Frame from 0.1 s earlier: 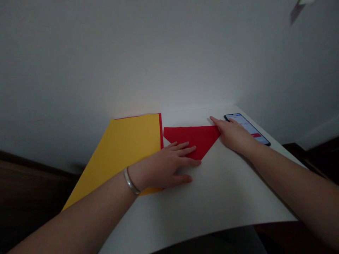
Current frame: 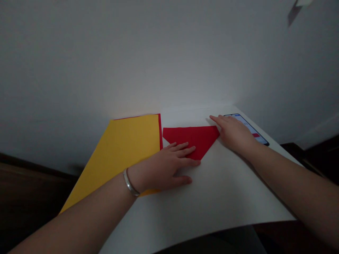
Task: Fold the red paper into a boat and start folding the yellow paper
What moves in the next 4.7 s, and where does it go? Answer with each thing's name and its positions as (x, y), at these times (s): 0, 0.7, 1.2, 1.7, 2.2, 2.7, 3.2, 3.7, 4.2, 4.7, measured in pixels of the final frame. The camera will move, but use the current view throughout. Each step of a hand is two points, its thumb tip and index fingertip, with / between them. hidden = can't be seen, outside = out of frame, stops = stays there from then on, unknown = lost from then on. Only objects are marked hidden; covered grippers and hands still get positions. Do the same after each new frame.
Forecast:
folded red paper: (193, 139) (189, 134) (188, 136) (190, 136) (190, 133) (193, 143) (190, 139) (190, 144) stops
left hand: (192, 181)/(201, 163) (196, 181)/(199, 153) (188, 160)/(172, 138) (180, 145)/(167, 135) (189, 159)/(192, 143) (183, 154)/(182, 140) (188, 157)/(185, 140) (189, 165)/(187, 143) (192, 171)/(189, 143) (192, 165)/(189, 142)
right hand: (221, 128)/(210, 117) (192, 153)/(194, 133) (195, 148)/(200, 128) (196, 149)/(201, 128) (199, 143)/(207, 141) (202, 155)/(193, 137) (197, 155)/(191, 140) (202, 156)/(190, 143) (197, 159)/(188, 144) (196, 158)/(189, 144)

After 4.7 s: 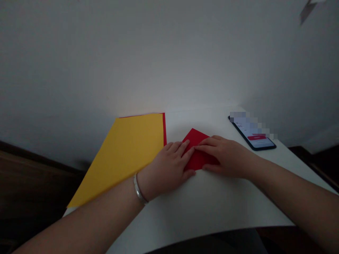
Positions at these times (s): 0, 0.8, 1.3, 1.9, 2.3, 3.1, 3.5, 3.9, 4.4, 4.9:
left hand: (198, 173)/(195, 148) (194, 167)/(195, 148) (198, 170)/(194, 148) (191, 158)/(194, 153) (181, 160)/(182, 160) (194, 160)/(187, 159) (188, 157)/(187, 160) (185, 151)/(178, 156) (182, 150)/(175, 151) (183, 150)/(187, 141)
right hand: (202, 165)/(195, 149) (205, 170)/(196, 148) (206, 165)/(197, 152) (206, 158)/(194, 151) (205, 163)/(192, 152) (208, 156)/(203, 158) (208, 157)/(204, 154) (210, 148)/(211, 149) stops

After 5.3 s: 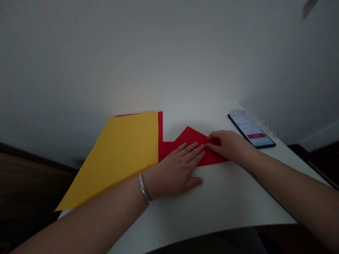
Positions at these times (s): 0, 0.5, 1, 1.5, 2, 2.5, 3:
left hand: (204, 182)/(207, 153) (205, 182)/(203, 152) (201, 188)/(191, 153) (199, 183)/(180, 153) (192, 174)/(168, 171) (203, 176)/(193, 148) (202, 178)/(195, 150)
right hand: (207, 143)/(209, 144) (208, 144)/(209, 143) (208, 144)/(209, 142) (209, 142)/(211, 142) (209, 141)/(210, 141) (208, 142)/(209, 140) (217, 135)/(211, 134)

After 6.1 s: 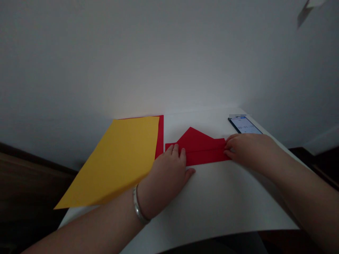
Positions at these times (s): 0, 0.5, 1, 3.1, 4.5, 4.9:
folded red paper: (194, 149) (194, 149) (194, 149) (167, 120) (197, 151) (197, 149)
left hand: (193, 168)/(184, 149) (190, 166)/(180, 153) (186, 164)/(178, 166) (172, 129)/(182, 127) (195, 173)/(190, 148) (196, 173)/(191, 148)
right hand: (227, 149)/(230, 153) (226, 150)/(231, 153) (225, 145)/(234, 150) (206, 141)/(204, 118) (215, 142)/(210, 135) (216, 143)/(212, 130)

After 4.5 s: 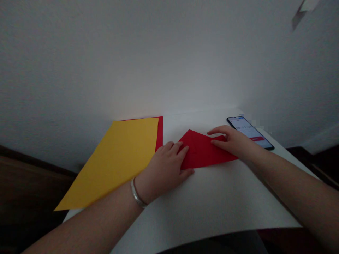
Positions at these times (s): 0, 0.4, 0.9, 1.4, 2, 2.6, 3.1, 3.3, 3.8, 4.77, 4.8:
folded red paper: (195, 150) (195, 148) (195, 146) (192, 143) (192, 144) stops
left hand: (194, 170)/(189, 147) (195, 170)/(189, 147) (182, 157)/(188, 151) (182, 155)/(187, 149) (178, 149)/(171, 156) (173, 149)/(171, 149) (175, 146)/(175, 147) (178, 148)/(177, 149) (181, 150)/(172, 157) (179, 151)/(168, 151) (178, 150)/(168, 150)
right hand: (212, 141)/(208, 135) (214, 142)/(209, 129) (214, 137)/(211, 131) (204, 155)/(193, 149) (210, 148)/(211, 150) (212, 145)/(214, 145) (201, 149)/(197, 143) (204, 150)/(199, 149) (199, 148)/(201, 150) (197, 148)/(200, 146) (197, 148)/(200, 146)

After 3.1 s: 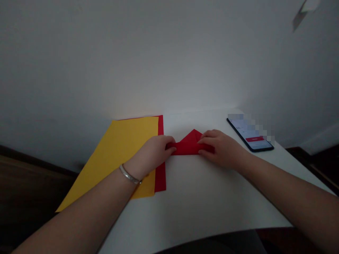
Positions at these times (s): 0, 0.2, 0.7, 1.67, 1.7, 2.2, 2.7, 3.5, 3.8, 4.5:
left hand: (175, 148)/(174, 149) (177, 150)/(176, 150) (180, 152)/(171, 159) (178, 152)/(167, 152) (177, 152)/(167, 151) (190, 163)/(195, 157) (187, 171)/(194, 156) (187, 180)/(178, 163) (185, 177)/(171, 170) (200, 177)/(196, 154)
right hand: (200, 151)/(196, 145) (203, 152)/(198, 151) (198, 150)/(200, 152) (196, 150)/(199, 148) (196, 150)/(199, 148) (197, 150)/(201, 149) (197, 149)/(201, 150) (196, 149)/(199, 147) (196, 149)/(199, 147) (198, 148)/(202, 145)

